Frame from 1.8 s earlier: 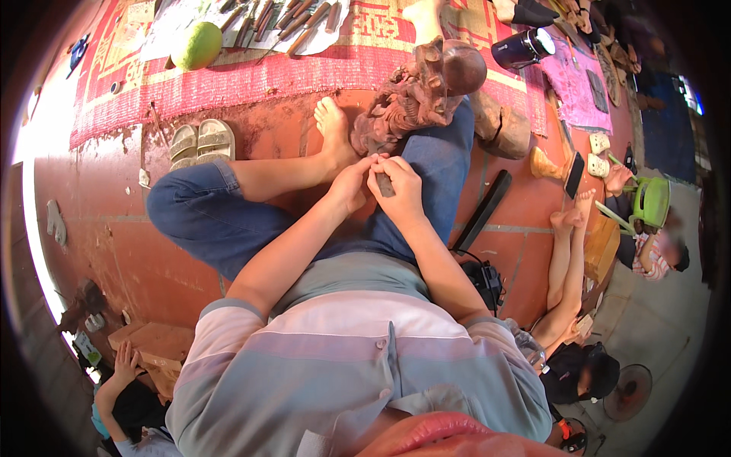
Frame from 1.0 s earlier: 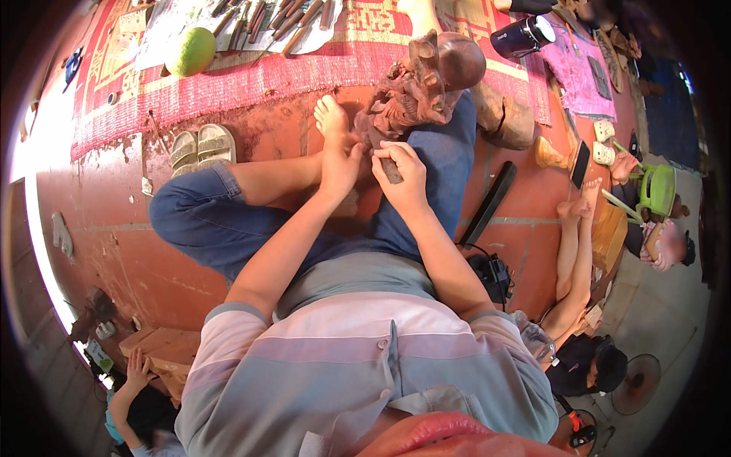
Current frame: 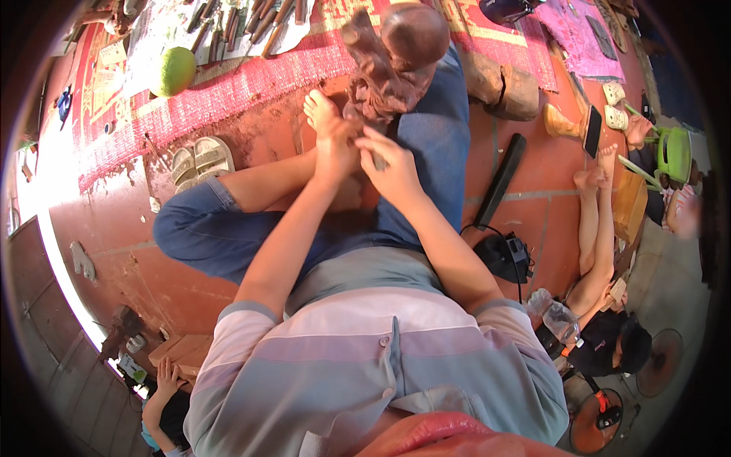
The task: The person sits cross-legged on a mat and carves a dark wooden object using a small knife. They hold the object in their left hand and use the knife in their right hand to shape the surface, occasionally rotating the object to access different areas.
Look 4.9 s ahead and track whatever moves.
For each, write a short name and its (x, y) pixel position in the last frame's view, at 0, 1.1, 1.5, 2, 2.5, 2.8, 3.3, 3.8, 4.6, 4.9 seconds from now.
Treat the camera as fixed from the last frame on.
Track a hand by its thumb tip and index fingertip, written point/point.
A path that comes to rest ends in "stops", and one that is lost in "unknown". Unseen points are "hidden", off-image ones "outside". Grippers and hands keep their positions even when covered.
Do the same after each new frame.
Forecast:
dark carved wooden statue: (391, 71) (383, 69) (381, 65) (372, 71) (375, 72) (357, 82) (364, 72) (371, 76) stops
small carving knife: (376, 157) (368, 154) (373, 148) (366, 154) (377, 157) (372, 150) (363, 140) (356, 147) hidden hidden
left hand: (355, 136)/(359, 126) (354, 138)/(357, 127) (352, 130)/(356, 118) (349, 133)/(356, 121) (355, 134)/(358, 123) (348, 136)/(349, 121) (345, 119)/(349, 114) (347, 127)/(354, 116) stops
right hand: (364, 153)/(362, 143) (361, 152)/(356, 141) (362, 147)/(359, 135) (357, 148)/(356, 137) (363, 150)/(360, 143) (361, 151)/(357, 148) (354, 139)/(352, 130) (345, 147)/(346, 134) (322, 144)/(336, 148) (321, 152)/(339, 153)

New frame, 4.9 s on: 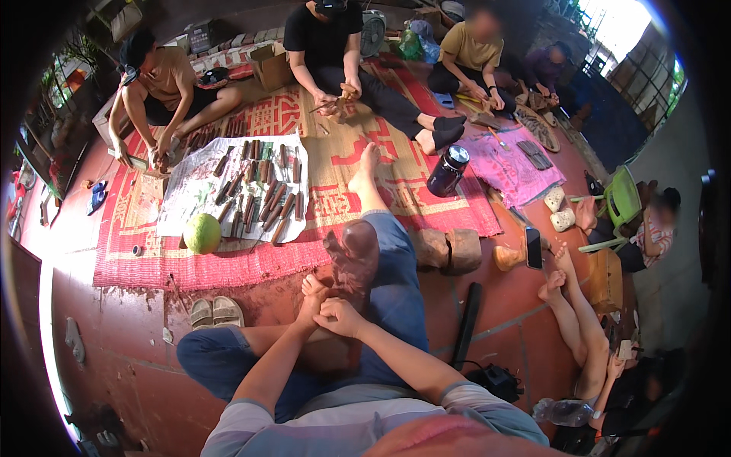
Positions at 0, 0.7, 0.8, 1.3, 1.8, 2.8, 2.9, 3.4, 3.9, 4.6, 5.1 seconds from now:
dark carved wooden statue: (353, 263) (351, 263) (350, 261) (360, 258) (357, 260) (346, 262) (344, 260) (346, 261) (342, 258) (339, 263) (334, 263)
small carving knife: hidden hidden hidden (340, 330) (339, 327) (326, 320) (324, 321) (325, 324) (330, 317) (329, 327) (324, 324)
left hand: (332, 303)/(337, 292) (334, 313)/(336, 299) (334, 312)/(335, 300) (334, 318)/(337, 307) (334, 310)/(337, 299) (327, 311)/(330, 297) stops
right hand: (315, 317)/(328, 319) (317, 323)/(329, 324) (319, 318)/(330, 320) (324, 334)/(335, 334) (325, 327)/(336, 327) (314, 319)/(325, 321) (313, 320)/(325, 322) (315, 322)/(322, 324) (317, 319)/(328, 321) (317, 324)/(328, 325) (314, 323)/(322, 325)

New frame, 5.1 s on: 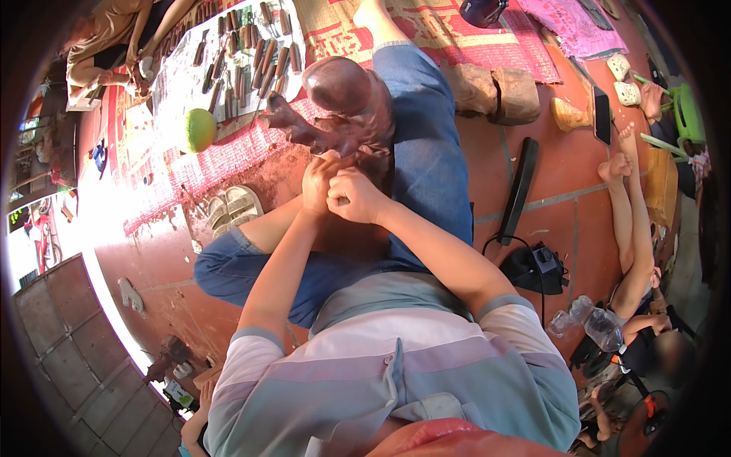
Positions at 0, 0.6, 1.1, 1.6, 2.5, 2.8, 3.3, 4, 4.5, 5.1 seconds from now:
dark carved wooden statue: (346, 118) (340, 115) (334, 114) (334, 116) (335, 112) (336, 111) (335, 114) stops
small carving knife: (342, 199) (340, 202) (331, 190) (323, 192) (337, 189) stops
right hand: (329, 199)/(339, 199) (326, 203)/(338, 204) (323, 198)/(332, 198) (320, 195)/(325, 196) (328, 194)/(337, 195) stops

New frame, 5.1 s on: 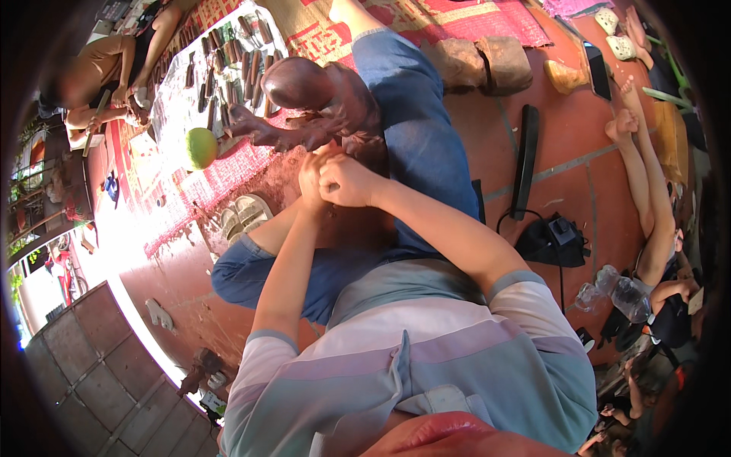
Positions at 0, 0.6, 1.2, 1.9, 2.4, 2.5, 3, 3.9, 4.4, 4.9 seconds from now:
small carving knife: (332, 186) (341, 184) (343, 185) (347, 187) (339, 185) (346, 186) (343, 193) (346, 187) (349, 188) (344, 195)
right hand: (325, 190)/(334, 191) (333, 190)/(344, 189) (336, 190)/(347, 189) (338, 192)/(347, 189) (332, 189)/(341, 189) (337, 191)/(346, 190) (336, 197)/(347, 196) (337, 189)/(347, 188) (340, 190)/(348, 190) (339, 198)/(347, 198)

